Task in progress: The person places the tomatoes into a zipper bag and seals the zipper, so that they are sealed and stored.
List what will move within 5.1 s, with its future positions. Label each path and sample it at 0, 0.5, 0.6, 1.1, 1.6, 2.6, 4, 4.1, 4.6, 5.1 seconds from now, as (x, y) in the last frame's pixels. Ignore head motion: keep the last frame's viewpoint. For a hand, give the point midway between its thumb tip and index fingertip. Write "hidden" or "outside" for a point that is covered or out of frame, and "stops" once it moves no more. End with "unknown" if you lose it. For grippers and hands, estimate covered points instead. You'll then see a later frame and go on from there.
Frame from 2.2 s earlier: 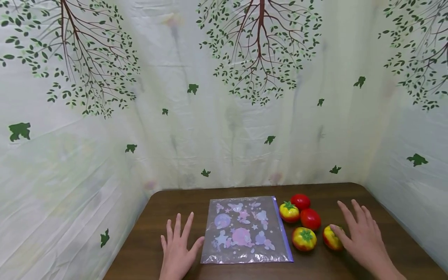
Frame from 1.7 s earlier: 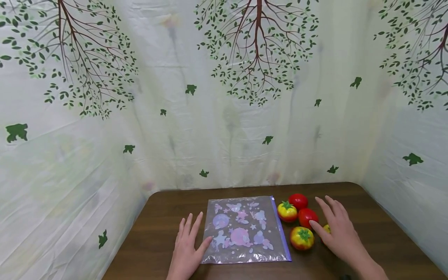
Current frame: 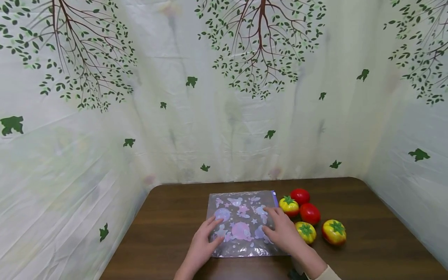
clear printed zipper bag: (245, 224) (245, 224) (245, 224) (243, 224) (240, 225) (235, 225) (239, 221) stops
left hand: (217, 228) (216, 233) (215, 233) (210, 235) (206, 235) (198, 233) (196, 225) (198, 222) (218, 202) (240, 197)
right hand: (255, 218) (254, 223) (254, 223) (257, 221) (260, 219) (261, 216) (263, 206) (264, 206) (263, 202) (263, 197)

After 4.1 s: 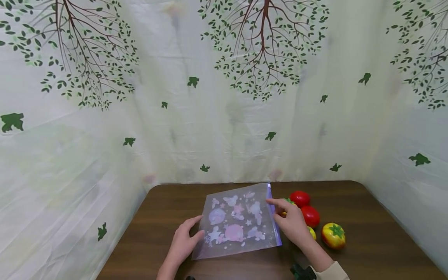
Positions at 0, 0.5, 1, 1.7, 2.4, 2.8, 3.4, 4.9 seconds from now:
clear printed zipper bag: (239, 222) (238, 221) (240, 220) (229, 227) (226, 230) (226, 229) (224, 228) (220, 227)
left hand: (197, 223) (217, 203) (240, 198) (252, 202) (253, 210) (250, 208) (247, 205) (243, 202)
right hand: (263, 207) (263, 203) (264, 199) (254, 205) (254, 206) (253, 207) (260, 203) (282, 209)

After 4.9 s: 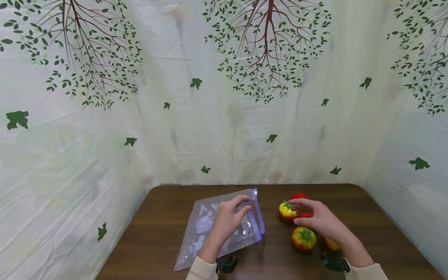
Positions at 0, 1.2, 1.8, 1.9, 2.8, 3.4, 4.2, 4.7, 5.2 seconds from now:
yellow-red tomato with green stem: (304, 239) (302, 242) (298, 245) (298, 246) (296, 246) (297, 237) (295, 221) (294, 217) (291, 215)
right hand: (283, 211) (289, 231) (284, 237) (283, 238) (281, 240) (282, 230) (280, 213) (279, 209) (276, 207)

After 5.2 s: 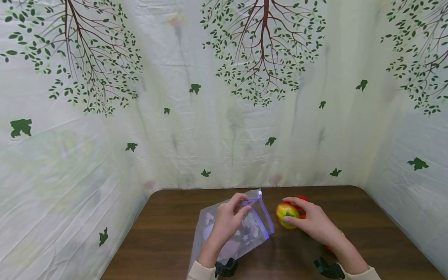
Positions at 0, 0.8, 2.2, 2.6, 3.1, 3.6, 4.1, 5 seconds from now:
yellow-red tomato with green stem: (288, 215) (277, 211) (270, 216) (269, 216) (268, 216) (212, 232) stops
right hand: (275, 209) (268, 205) (262, 211) (262, 210) (262, 210) (264, 209) (271, 204) (287, 199)

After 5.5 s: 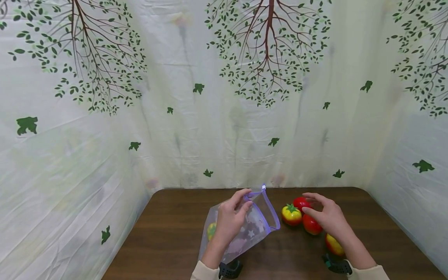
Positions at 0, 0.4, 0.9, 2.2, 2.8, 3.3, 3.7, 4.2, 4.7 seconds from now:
red tomato: (312, 224) (312, 224) (312, 224) (312, 222) (311, 221) (312, 221) (313, 219) (315, 217) (313, 213)
right hand: (296, 201) (297, 206) (299, 210) (301, 219) (301, 220) (302, 219) (303, 218) (304, 215) (303, 212)

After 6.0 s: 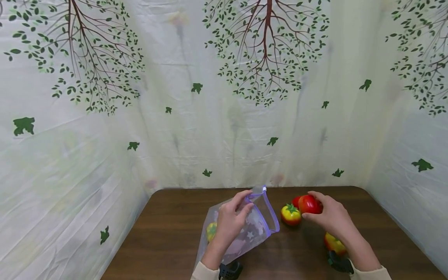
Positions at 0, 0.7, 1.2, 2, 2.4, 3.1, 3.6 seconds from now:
red tomato: (309, 205) (302, 203) (296, 203) (284, 208) (280, 211) (275, 214) (273, 215)
right hand: (298, 205) (291, 201) (285, 202) (273, 207) (270, 210) (266, 212) (266, 212)

